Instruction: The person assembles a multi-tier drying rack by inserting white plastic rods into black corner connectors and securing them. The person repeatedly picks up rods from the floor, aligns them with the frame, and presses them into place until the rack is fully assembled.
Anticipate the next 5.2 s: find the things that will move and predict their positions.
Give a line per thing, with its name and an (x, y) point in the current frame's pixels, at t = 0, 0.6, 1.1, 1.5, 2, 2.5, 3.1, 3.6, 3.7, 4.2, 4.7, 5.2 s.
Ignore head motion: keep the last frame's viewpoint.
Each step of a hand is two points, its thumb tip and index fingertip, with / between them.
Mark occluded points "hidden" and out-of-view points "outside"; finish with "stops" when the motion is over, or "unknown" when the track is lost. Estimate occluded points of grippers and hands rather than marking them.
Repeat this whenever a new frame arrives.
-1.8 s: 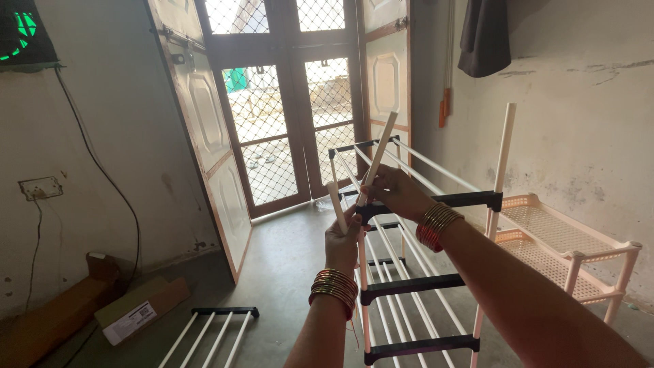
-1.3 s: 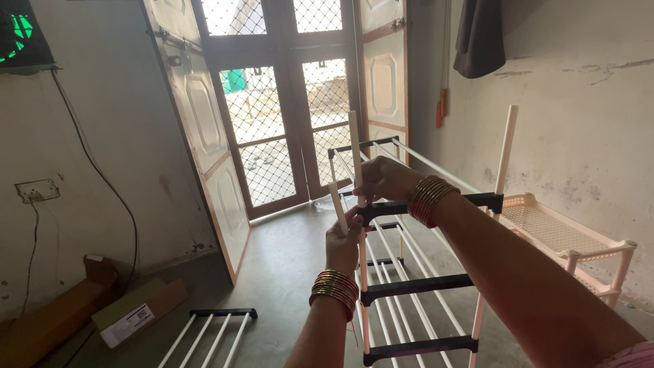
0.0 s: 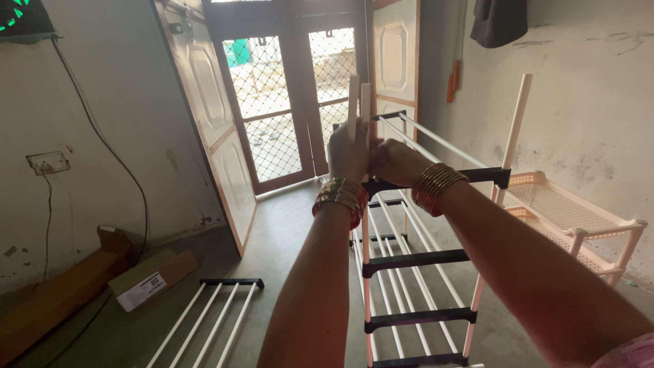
black and white multi-tier rack: (419, 240) (411, 237) (413, 241) (415, 237) (411, 239) (412, 242) (416, 240) (388, 226) (372, 223) (376, 215) (376, 217) (372, 219)
short white plastic rod: (366, 128) (364, 129) (363, 133) (362, 126) (360, 131) (360, 134) (492, 110) stops
short white plastic rod: (353, 114) (350, 147) (348, 155) (340, 177) (338, 181) (336, 183) (312, 192) (305, 196) (300, 193) (239, 184) (247, 177) (241, 181)
left hand: (365, 120)/(371, 125) (365, 146)/(373, 154) (364, 152)/(373, 160) (361, 174)/(367, 171) (360, 180)/(367, 176) (358, 182)/(366, 179) (330, 199)/(336, 189) (322, 202)/(325, 193) (314, 200)/(315, 189) (250, 185)/(236, 176) (255, 185)/(243, 169) (250, 186)/(250, 177)
right hand: (370, 168)/(366, 170) (342, 90)/(343, 93) (338, 86)/(333, 75) (350, 46)/(356, 78) (345, 48)/(360, 79) (346, 60)/(354, 85) (350, 184)/(363, 176) (396, 174)/(395, 169) (413, 167)/(409, 162) (483, 150)/(496, 134) (490, 153)/(492, 148) (462, 220)/(493, 197)

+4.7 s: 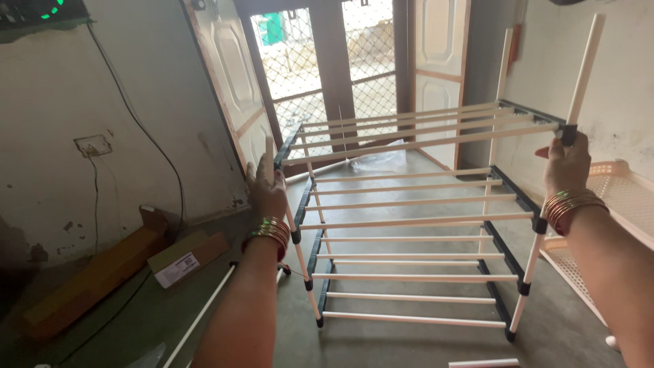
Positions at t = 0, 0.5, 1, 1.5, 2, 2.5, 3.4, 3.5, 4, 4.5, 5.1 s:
black and white multi-tier rack: (411, 213) (407, 215) (412, 213) (406, 218) (413, 221) (416, 217) (413, 222) (413, 224) (410, 229) stops
short white plastic rod: (269, 166) (263, 170) (257, 179) (249, 186) (263, 184) (280, 189) (277, 181) (280, 180) (268, 177) (270, 177) (275, 181)
short white plastic rod: (483, 363) (483, 363) (483, 363) (460, 324) (424, 320) (356, 185) (300, 158) (297, 156) (272, 145) (271, 149) (280, 150)
left hand: (278, 174)/(265, 157) (272, 176)/(271, 165) (266, 184)/(257, 173) (263, 189)/(254, 178) (273, 191)/(264, 179) (288, 194)/(282, 188) (288, 189)/(284, 192) (288, 190)/(283, 193) (290, 191)/(286, 191) (295, 192)/(292, 191) (298, 194)/(296, 191)
right hand: (556, 141)/(558, 135) (513, 219)/(557, 195) (466, 364)/(451, 330) (466, 354)/(458, 336) (438, 337)/(434, 325) (369, 186)/(369, 182) (309, 147)/(309, 151) (303, 147)/(305, 150) (277, 145)/(286, 145) (270, 150)/(285, 154) (266, 110)/(273, 114)

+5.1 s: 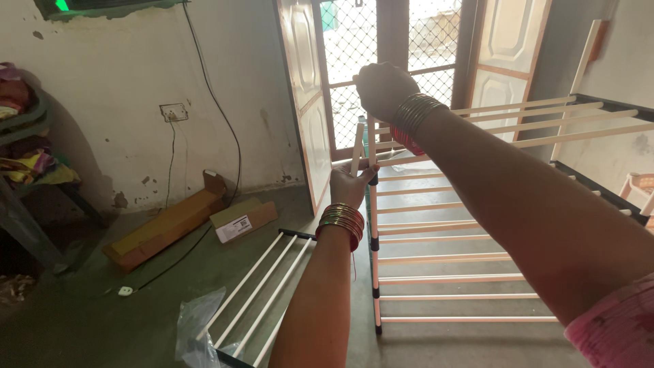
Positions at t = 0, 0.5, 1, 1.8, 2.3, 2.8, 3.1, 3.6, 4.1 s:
black and white multi-tier rack: (485, 215) (485, 221) (486, 213) (493, 209) (551, 222) (606, 227) stops
short white plastic rod: (357, 152) (354, 154) (337, 153) (364, 131) (427, 117) (498, 117) (513, 73) (534, 85) (529, 81)
short white plastic rod: (371, 123) (370, 132) outside stops
left hand: (378, 167)/(374, 164) (377, 168)/(372, 165) (353, 163)/(359, 157) (378, 137)/(381, 126) (444, 121)/(442, 115) (523, 102)/(528, 123) (518, 87)/(526, 91) (546, 100)/(549, 94) (545, 103)/(551, 97)
right hand: (362, 85)/(366, 89) (358, 97)/(368, 74) (363, 163)/(373, 156) (477, 188)/(463, 166) outside/(626, 181) outside outside (534, 147)/(537, 134) (530, 139)/(533, 135)

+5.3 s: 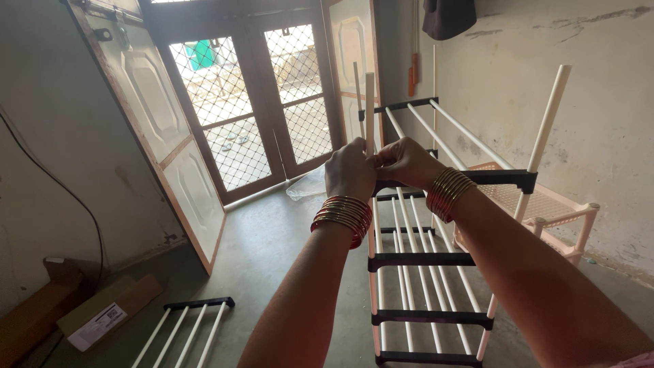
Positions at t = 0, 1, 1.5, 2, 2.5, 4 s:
short white plastic rod: (370, 121) (363, 121) (375, 121) (365, 122) (363, 128) (364, 143)
left hand: (373, 159)/(365, 150) (367, 165)/(361, 162) (368, 164)/(368, 156) (369, 168)/(363, 166) (370, 162)/(364, 168) (380, 171)/(372, 174)
right hand: (371, 174)/(366, 169) (370, 172)/(371, 173) (368, 173)/(368, 171) (374, 171)/(373, 171) (351, 84)/(349, 77) (361, 71)/(374, 98)

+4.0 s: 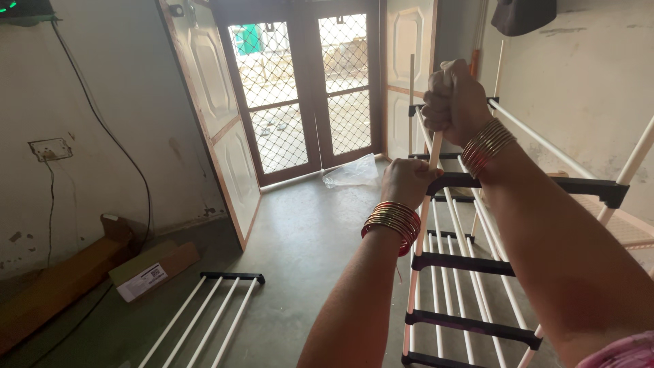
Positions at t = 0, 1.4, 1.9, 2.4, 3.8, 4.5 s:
black and white multi-tier rack: (480, 237) (486, 238) (489, 236) (499, 274) stops
short white plastic rod: (437, 138) (442, 115) (454, 119) (442, 128) stops
four-rod shelf panel with black ends: (201, 324) (201, 324) (201, 324) (201, 324) outside (199, 328)
left hand: (444, 170)/(434, 172) (448, 135)/(423, 100) (455, 79)/(462, 70) (359, 239)/(322, 202) outside (251, 366)/(248, 364)
right hand: (445, 62)/(456, 92) (454, 161)/(470, 148) (453, 160)/(467, 149) (449, 167)/(459, 139) outside/(218, 347) (271, 347)/(262, 320)

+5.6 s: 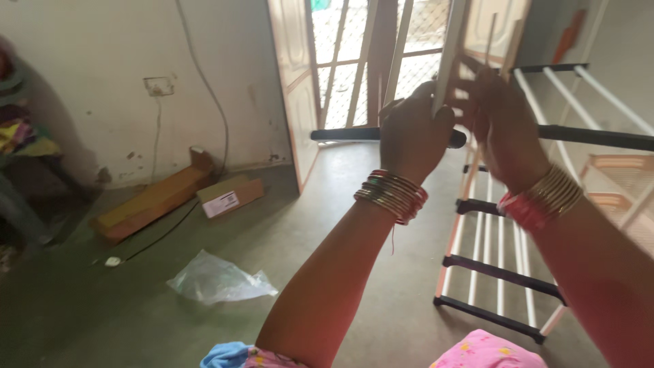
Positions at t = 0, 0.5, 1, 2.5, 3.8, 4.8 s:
black and white multi-tier rack: (526, 204) (526, 204) (540, 201) (421, 196) stops
four-rod shelf panel with black ends: (393, 56) (569, 5) outside outside outside outside
left hand: (450, 105)/(449, 92) (602, 80)/(652, 35) (590, 160)/(619, 135) (298, 62)/(270, 31) (294, 63)/(290, 40) (306, 17)/outside
right hand: (486, 75)/(458, 56) outside outside (490, 17)/(479, 21) (569, 8)/(557, 10) outside

